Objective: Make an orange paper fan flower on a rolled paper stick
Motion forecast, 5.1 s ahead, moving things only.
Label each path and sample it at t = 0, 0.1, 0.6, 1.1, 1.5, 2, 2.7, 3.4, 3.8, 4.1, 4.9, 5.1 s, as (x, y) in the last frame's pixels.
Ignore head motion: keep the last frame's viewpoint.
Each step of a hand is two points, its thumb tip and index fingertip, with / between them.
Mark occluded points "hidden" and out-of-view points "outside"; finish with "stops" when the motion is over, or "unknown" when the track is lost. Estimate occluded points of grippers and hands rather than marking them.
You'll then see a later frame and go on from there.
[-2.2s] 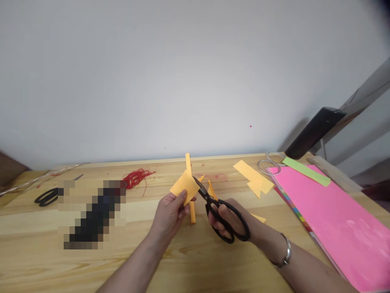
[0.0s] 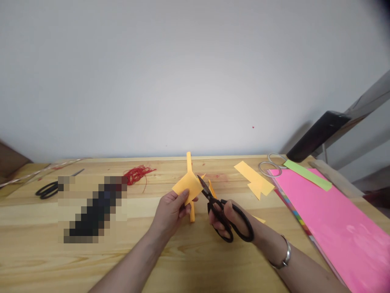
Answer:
right hand: (227, 202)/(212, 223) (227, 202)/(213, 223) (226, 202)/(213, 223) (225, 204)/(216, 222) (222, 204)/(215, 222) (219, 203)/(214, 221) (216, 202)/(214, 220) (224, 201)/(212, 221) (224, 201)/(213, 222) (224, 200)/(212, 222) (222, 202)/(215, 221) (221, 202)/(216, 221)

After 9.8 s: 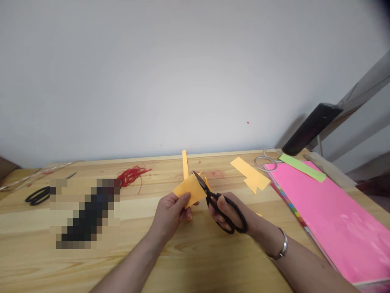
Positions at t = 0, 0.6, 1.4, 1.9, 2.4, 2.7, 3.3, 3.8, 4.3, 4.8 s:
black-handled scissors: (216, 201) (216, 202) (234, 181) (237, 182) (243, 185) stops
orange paper square: (190, 190) (189, 189) (184, 186) (185, 187) (200, 198) (202, 199) (195, 196) (195, 195) (199, 192) (199, 203)
small orange paper offcut: (251, 186) (251, 186) (251, 186) (251, 186) (251, 186) (251, 186) (262, 178) stops
left hand: (191, 193)/(193, 198) (190, 193)/(193, 197) (186, 189)/(186, 193) (186, 189)/(185, 195) (200, 203)/(196, 207) (193, 196)/(194, 213) (191, 193)/(193, 205) (192, 194)/(193, 202) (196, 199)/(198, 205) (195, 199)/(196, 208)
right hand: (219, 197)/(215, 216) (216, 197)/(213, 216) (233, 181)/(241, 188) (242, 182)/(248, 187) (206, 202)/(208, 202) (212, 190)/(219, 203) (268, 178)/(270, 177) (244, 170)/(241, 173) (206, 193)/(207, 194) (207, 198)/(210, 200)

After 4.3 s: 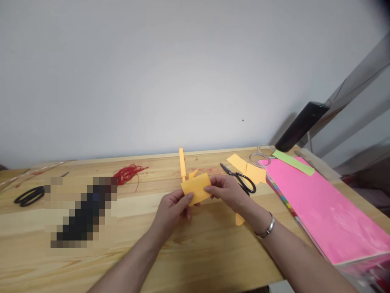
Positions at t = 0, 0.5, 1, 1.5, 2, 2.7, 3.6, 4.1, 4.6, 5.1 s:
orange paper square: (197, 188) (196, 198) (201, 185) (194, 188) (191, 186) (196, 187) (196, 188) (196, 186) (201, 192) (201, 204)
left hand: (194, 194)/(195, 200) (193, 195)/(194, 203) (196, 196)/(197, 200) (186, 189)/(185, 198) (190, 191)/(188, 201) (196, 197)/(201, 204) (199, 199)/(201, 206) (196, 198)/(199, 205) (195, 199)/(196, 204) (195, 198)/(196, 199)
right hand: (204, 188)/(204, 189) (204, 193)/(207, 195) (209, 179)/(209, 182) (200, 197)/(202, 200) (208, 198)/(198, 188) (203, 193)/(204, 196) (203, 193)/(206, 196) (207, 188)/(209, 178) (203, 199)/(202, 201) (204, 195)/(206, 198)

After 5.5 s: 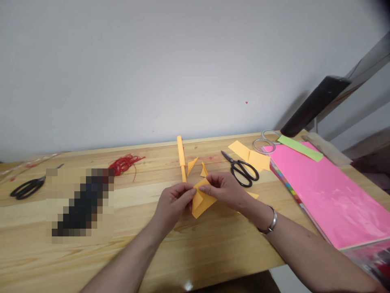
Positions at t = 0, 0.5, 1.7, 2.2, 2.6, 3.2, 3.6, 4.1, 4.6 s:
orange paper square: (202, 199) (197, 200) (198, 198) (201, 204) (209, 201) (204, 178) (204, 180) (201, 190) (202, 183)
left hand: (197, 189)/(198, 193) (191, 187)/(193, 186) (191, 185)/(194, 186) (197, 189)/(198, 194) (201, 195)/(203, 201) (198, 189)/(200, 195) (198, 190)/(201, 196) (194, 188)/(194, 199) (201, 193)/(201, 203)
right hand: (199, 187)/(202, 190) (206, 187)/(198, 189) (209, 184)/(201, 179) (198, 189)/(204, 195) (204, 188)/(204, 191) (200, 187)/(202, 189) (201, 188)/(204, 192) (200, 197)/(202, 200) (201, 188)/(202, 181)

